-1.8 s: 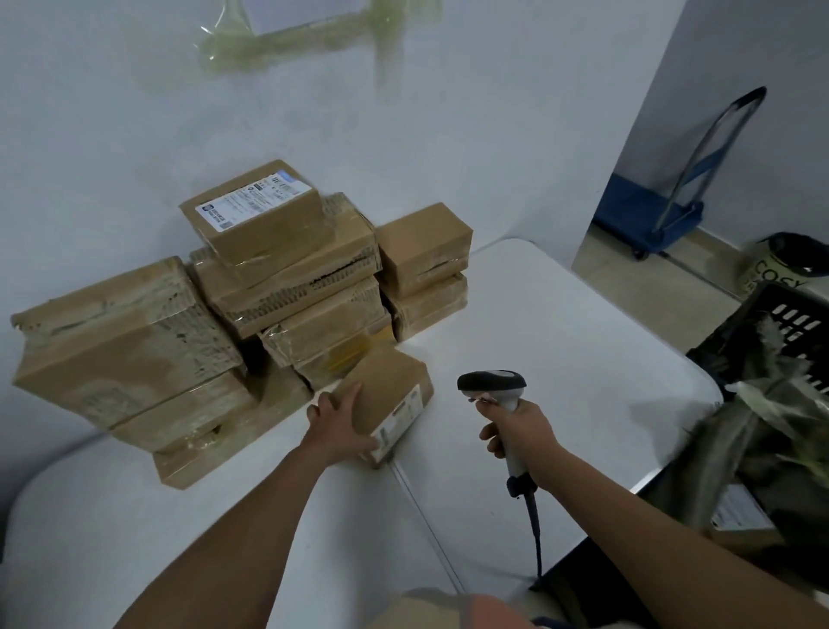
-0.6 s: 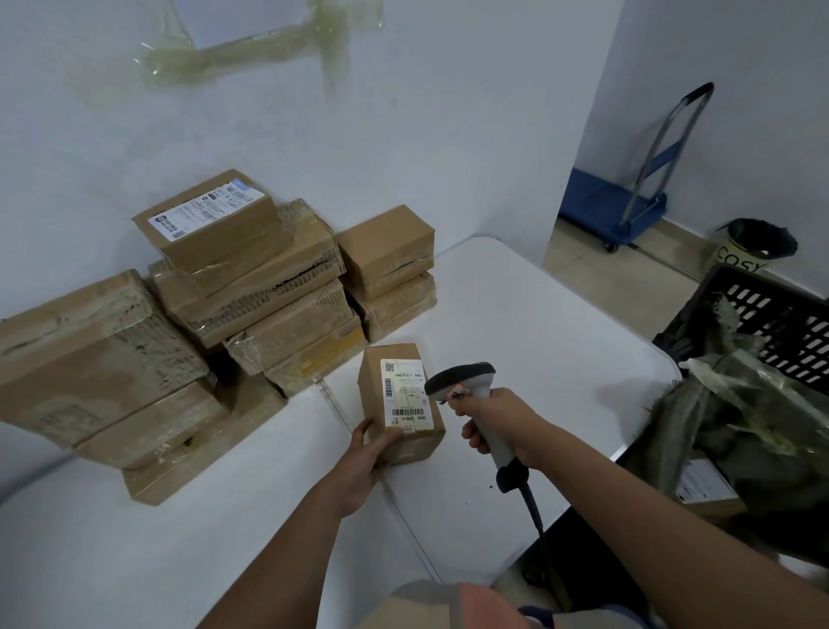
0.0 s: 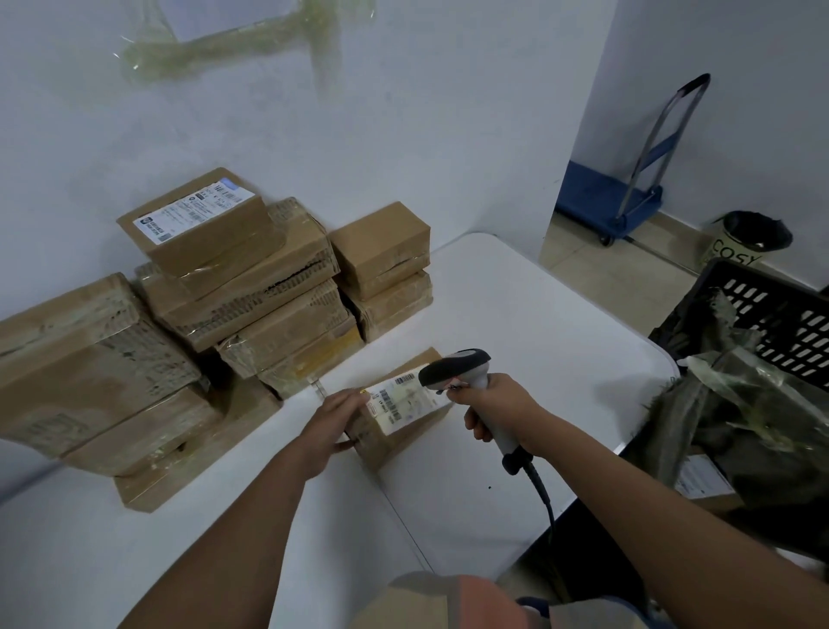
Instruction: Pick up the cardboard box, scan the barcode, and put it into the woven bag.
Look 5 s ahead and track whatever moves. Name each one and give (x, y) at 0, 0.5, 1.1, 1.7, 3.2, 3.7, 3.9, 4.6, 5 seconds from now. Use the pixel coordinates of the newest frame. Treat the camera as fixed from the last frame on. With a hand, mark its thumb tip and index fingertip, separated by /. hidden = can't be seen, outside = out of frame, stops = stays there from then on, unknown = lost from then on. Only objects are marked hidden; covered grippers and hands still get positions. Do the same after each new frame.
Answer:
handheld barcode scanner: (471, 384) (483, 371) (488, 370) (499, 370) outside outside outside outside outside
small cardboard box with white label: (399, 407) (405, 406) (406, 404) (410, 401) outside outside outside (812, 539) (820, 543)
left hand: (368, 395)/(371, 394) (375, 383)/(380, 385) (378, 381)/(384, 381) (379, 382)/(384, 382) (751, 543)/(727, 543) outside/(800, 568) outside (758, 506)/(701, 534) (801, 585)/(742, 544)
right hand: (450, 391)/(455, 405) (460, 378)/(470, 393) (464, 378)/(475, 392) (474, 374)/(478, 389) outside outside outside outside outside

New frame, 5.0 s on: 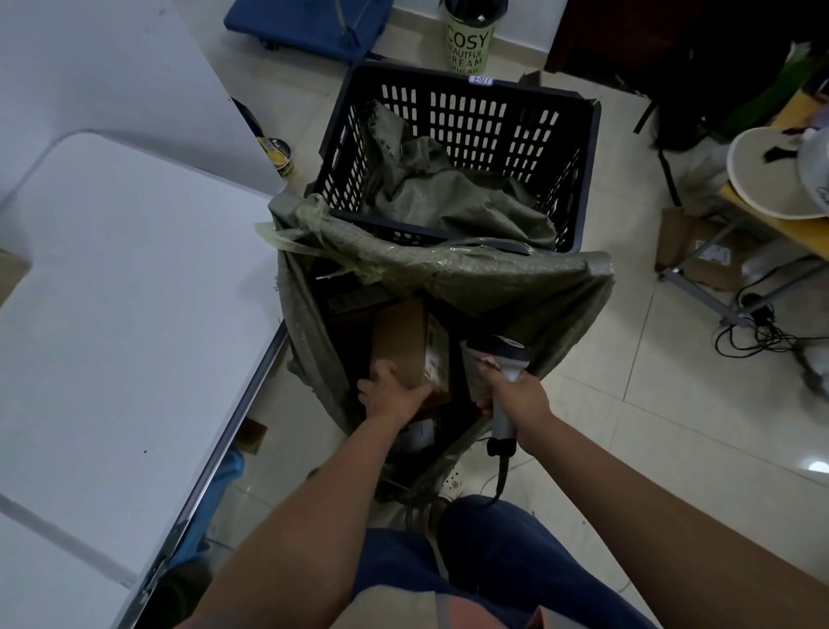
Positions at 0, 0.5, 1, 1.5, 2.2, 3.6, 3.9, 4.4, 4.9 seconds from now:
handheld barcode scanner: (504, 368) (489, 368) (423, 348) (163, 312) outside outside (17, 360) outside outside
small cardboard box with blue-and-white label: outside outside outside outside outside outside (75, 416) (108, 399) (116, 395)
left hand: (432, 383)/(397, 369) (396, 391)/(388, 356) (352, 383)/(351, 345) (122, 373)/(129, 339) outside outside (13, 467)/outside (59, 472)/(35, 428) (63, 471)/(58, 423)
right hand: (482, 361)/(487, 379) (469, 365)/(472, 378) (398, 352)/(405, 363) (130, 329)/(156, 336) outside outside outside/(17, 383) outside outside

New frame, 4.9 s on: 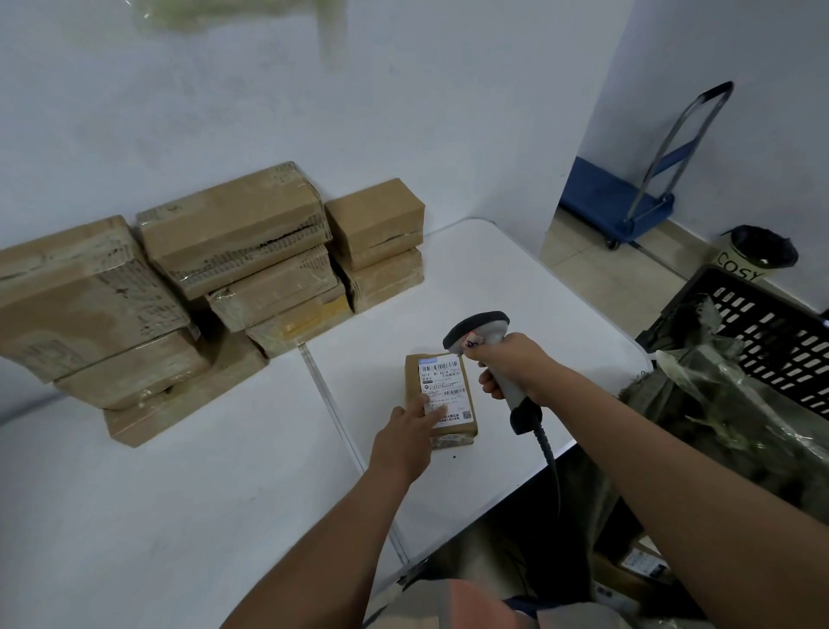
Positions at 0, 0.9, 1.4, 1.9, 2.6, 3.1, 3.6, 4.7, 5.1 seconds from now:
handheld barcode scanner: (488, 344) (497, 344) (638, 412) (788, 509) outside outside (767, 533) (685, 527) (655, 504)
small cardboard box with blue-and-white label: (440, 398) (440, 397) (442, 390) (657, 446) (671, 508) (658, 527) (706, 523) (658, 500) (658, 500)
green woven bag: (712, 460) (712, 460) (712, 460) (712, 460) (712, 460) (712, 460) (712, 460) outside outside
left hand: (427, 436)/(442, 401) (437, 435)/(442, 404) (490, 421)/(453, 373) (650, 472)/(626, 423) (661, 478)/(620, 472) (615, 486)/(608, 512) (653, 493)/(676, 516) (591, 517)/(575, 521) (588, 513)/(577, 523)
right hand: (465, 349)/(480, 365) (471, 346)/(486, 363) (613, 410)/(617, 437) (766, 492)/(758, 513) (818, 533)/(812, 553) (811, 543)/(809, 561) (741, 519)/(734, 528) (666, 504)/(658, 523) (636, 486)/(627, 494)

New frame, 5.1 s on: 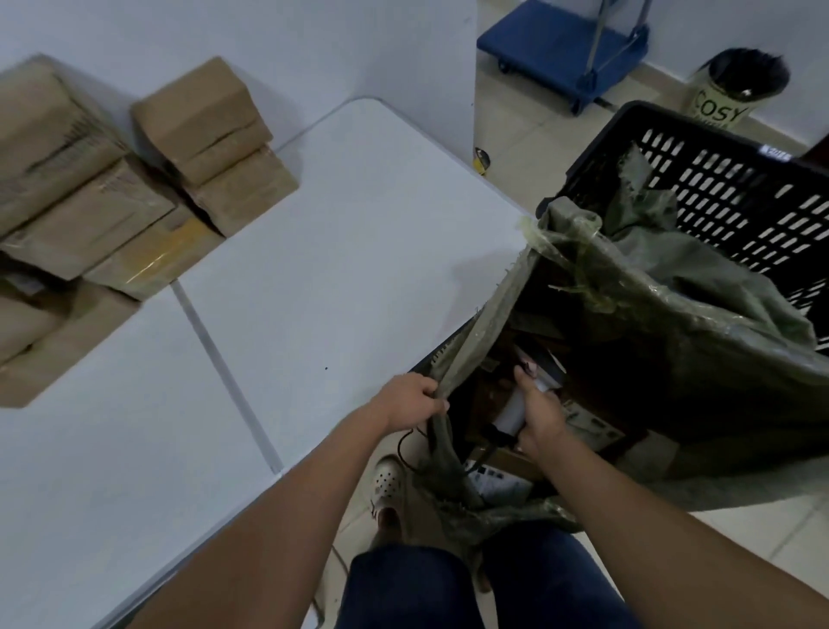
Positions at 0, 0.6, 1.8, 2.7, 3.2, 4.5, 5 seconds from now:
handheld barcode scanner: (531, 383) (548, 353) (117, 98) (207, 128) (324, 241) (263, 244) (247, 239)
long cardboard box: (49, 143) (49, 143) (31, 154) (88, 159) (257, 316) (281, 319) (282, 319)
green woven bag: (609, 383) (624, 415) hidden hidden (324, 322) stops
left hand: (445, 403)/(430, 414) (443, 399)/(446, 406) outside outside (214, 306)/(217, 307) (242, 331)/(231, 320) (243, 329)/(231, 318)
right hand: (508, 369)/(510, 377) (525, 347)/(517, 360) (83, 105)/(122, 121) (183, 127)/(197, 152) (300, 239)/(309, 261) (236, 247)/(257, 270) (225, 248)/(242, 266)

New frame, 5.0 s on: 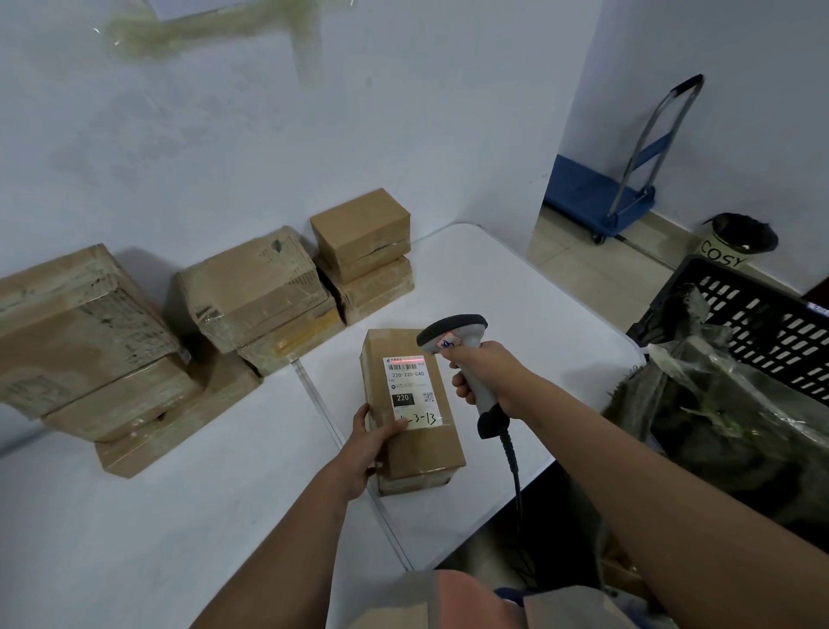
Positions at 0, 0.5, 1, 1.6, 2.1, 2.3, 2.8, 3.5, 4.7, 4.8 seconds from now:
handheld barcode scanner: (464, 346) (465, 345) (471, 351) (685, 433) outside outside outside outside outside outside
long cardboard box: (411, 410) (411, 409) (411, 409) (500, 406) (613, 531) (620, 541) (630, 517) (685, 606) (667, 601) (667, 601)
left hand: (409, 420)/(374, 406) (409, 419)/(375, 405) (409, 418)/(376, 406) (523, 420)/(498, 402) (707, 558)/(661, 516) (753, 583)/(670, 510) (724, 579)/(707, 503) outside/(760, 607) (730, 590)/(742, 567) (717, 571)/(721, 544)
right hand: (444, 352)/(452, 368) (443, 352)/(452, 369) (449, 355)/(457, 375) (659, 425)/(658, 451) (813, 552)/(807, 598) outside outside outside outside outside

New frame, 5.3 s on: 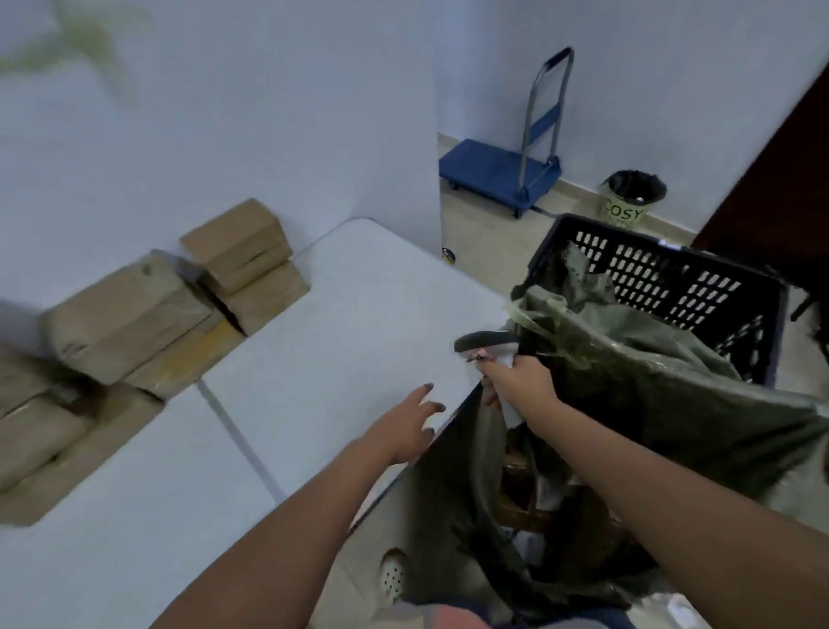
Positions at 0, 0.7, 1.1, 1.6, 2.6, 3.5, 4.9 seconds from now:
handheld barcode scanner: (495, 355) (187, 285) (112, 291) (131, 304) (333, 336) (315, 374) (304, 351)
wide worn taped cardboard box: hidden outside outside outside (211, 371) (240, 411) (293, 398)
left hand: (431, 424)/(443, 403) (52, 359)/(41, 317) outside outside (257, 412)/(237, 339) (273, 447)/(221, 417) (284, 401)/(258, 382)
right hand: (477, 360)/(486, 376) (173, 297)/(189, 306) (90, 304)/(116, 315) (120, 317)/(131, 325) (318, 344)/(326, 355) (300, 384)/(314, 397) (291, 366)/(304, 377)

